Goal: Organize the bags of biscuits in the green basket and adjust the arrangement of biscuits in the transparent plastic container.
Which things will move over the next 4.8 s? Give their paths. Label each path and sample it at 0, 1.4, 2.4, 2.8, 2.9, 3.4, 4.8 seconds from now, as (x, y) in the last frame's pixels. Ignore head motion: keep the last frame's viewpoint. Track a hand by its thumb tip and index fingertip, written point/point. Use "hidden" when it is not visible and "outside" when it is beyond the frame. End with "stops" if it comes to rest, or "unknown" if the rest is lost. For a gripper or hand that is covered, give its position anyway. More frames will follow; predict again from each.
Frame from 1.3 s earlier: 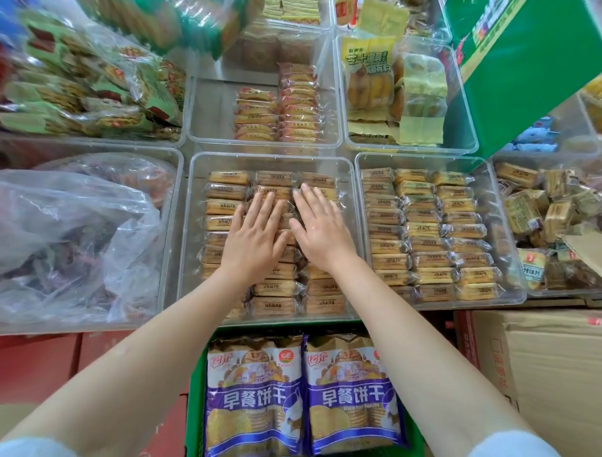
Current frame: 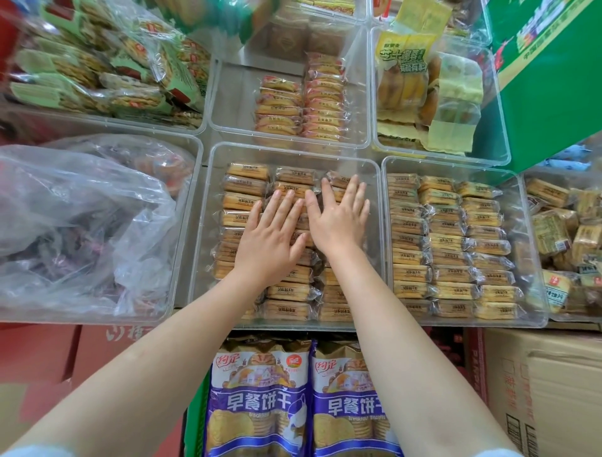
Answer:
left hand: (305, 230)/(297, 195) (319, 217)/(309, 187) (340, 213)/(335, 180) (346, 239)/(344, 204) (343, 248)/(343, 213) (347, 260)/(344, 226) (276, 295)/(266, 284)
right hand: (311, 192)/(328, 178) (347, 212)/(356, 185) (368, 183)/(367, 184) (365, 223)/(367, 217) (365, 246)/(367, 234) (359, 266)/(364, 239) (318, 300)/(327, 304)

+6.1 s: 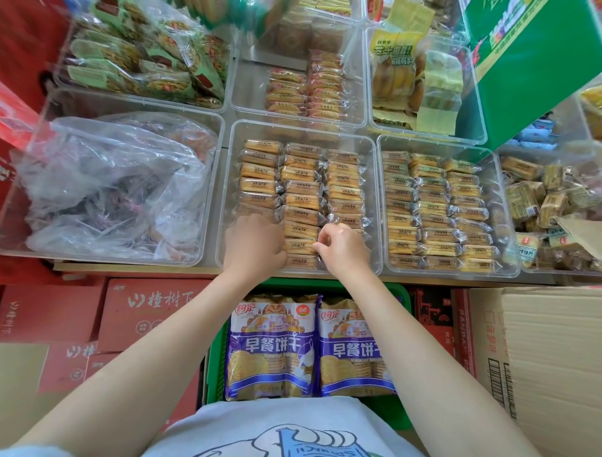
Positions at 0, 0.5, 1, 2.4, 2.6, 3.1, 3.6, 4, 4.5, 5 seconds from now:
left hand: (287, 247)/(282, 237) (284, 217)/(274, 224) (283, 224)/(275, 227) (286, 191)/(280, 194) (283, 190)/(280, 194) (282, 193)/(277, 196) (297, 210)/(294, 213) (290, 180)/(276, 182) (282, 180)/(274, 186) (303, 190)/(300, 165)
right hand: (315, 238)/(321, 242) (323, 228)/(322, 232) (321, 227)/(322, 232) (322, 198)/(322, 203) (318, 199)/(320, 206) (326, 199)/(325, 204) (320, 188)/(330, 195) (318, 182)/(325, 189) (318, 185)/(322, 191) (316, 167)/(320, 172)

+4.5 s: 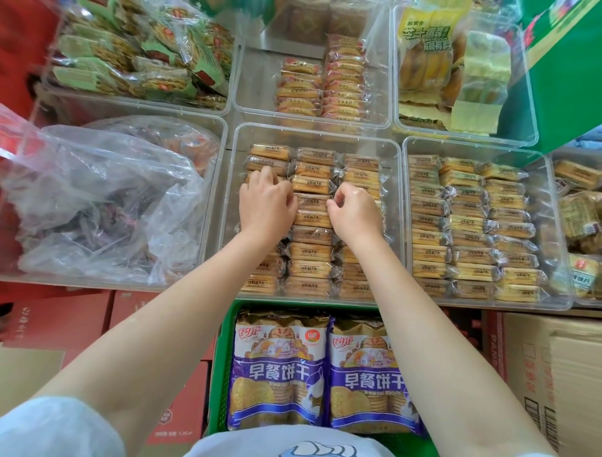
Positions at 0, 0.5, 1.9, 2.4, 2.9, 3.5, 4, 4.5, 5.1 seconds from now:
left hand: (291, 192)/(282, 197) (315, 203)/(312, 174) (327, 189)/(313, 155) (324, 191)/(311, 158) (334, 193)/(324, 169) (327, 199)/(322, 167) (330, 213)/(325, 178) (253, 245)/(252, 237) (253, 261)/(238, 267)
right hand: (332, 197)/(336, 204) (330, 177)/(335, 180) (342, 165)/(342, 155) (334, 173)/(334, 154) (337, 171)/(334, 157) (336, 171)/(333, 158) (341, 192)/(353, 168) (312, 222)/(307, 222) (288, 260)/(292, 269)

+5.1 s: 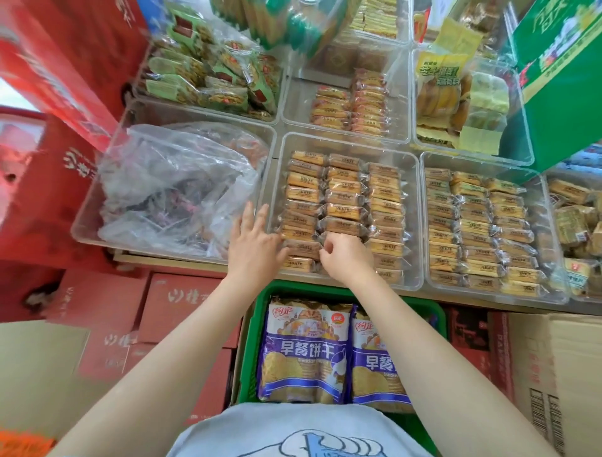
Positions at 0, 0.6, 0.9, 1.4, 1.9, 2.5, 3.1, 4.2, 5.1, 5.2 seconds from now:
left hand: (295, 244)/(279, 250) (279, 242)/(276, 249) (280, 244)/(274, 247) (288, 254)/(276, 255) (284, 242)/(274, 246) (276, 243)/(272, 242) (279, 229)/(273, 233) (295, 233)/(279, 232) (295, 231)/(289, 220) (294, 231)/(288, 221)
right hand: (323, 246)/(326, 254) (306, 243)/(312, 247) (305, 247)/(317, 254) (320, 258)/(322, 260) (311, 259)/(315, 265) (308, 247)/(322, 263) (319, 225)/(324, 228) (320, 223)/(323, 227) (323, 214)/(320, 217) (322, 213)/(320, 216)

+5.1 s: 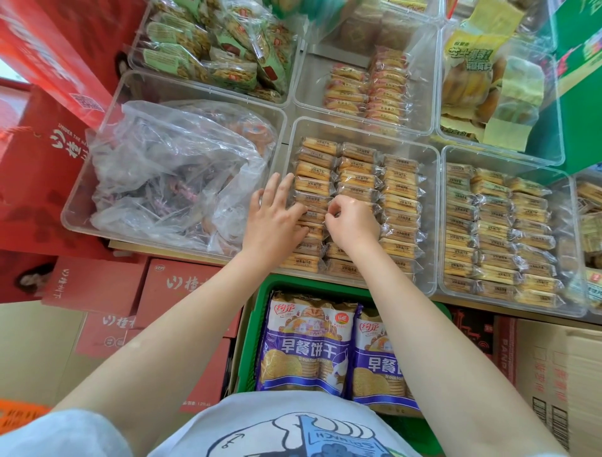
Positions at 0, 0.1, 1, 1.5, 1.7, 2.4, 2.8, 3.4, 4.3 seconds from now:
left hand: (302, 227)/(296, 214) (301, 226)/(295, 215) (308, 227)/(312, 201) (307, 229)/(311, 201) (310, 229)/(313, 201) (314, 210)/(315, 184) (317, 203)/(316, 168) (318, 196)/(309, 167) (333, 185)/(323, 154)
right hand: (333, 210)/(330, 212) (332, 208)/(330, 212) (331, 200)/(329, 206) (329, 198)/(325, 203) (332, 201)/(327, 208) (327, 185)/(335, 193) (333, 170)/(334, 169) (331, 168)/(330, 174) (332, 159)/(334, 160)

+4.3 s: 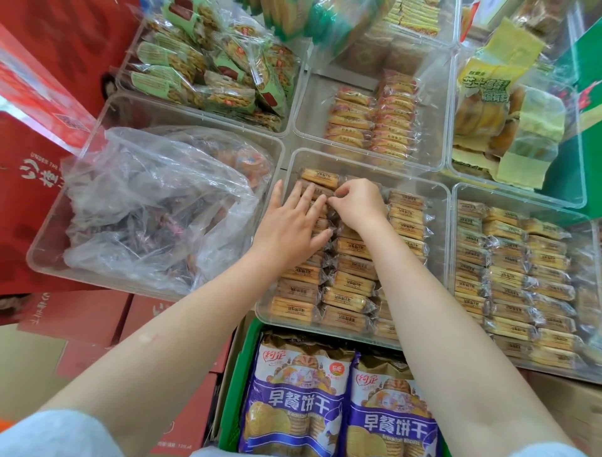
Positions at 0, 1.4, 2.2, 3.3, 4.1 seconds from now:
left hand: (333, 225)/(323, 189) (333, 217)/(326, 180) (337, 228)/(327, 182) (338, 247)/(323, 183) (317, 344)/(308, 299)
right hand: (333, 194)/(335, 193) (337, 200)/(332, 180) (337, 197)/(345, 180) (345, 206)/(355, 184) (341, 306)/(345, 280)

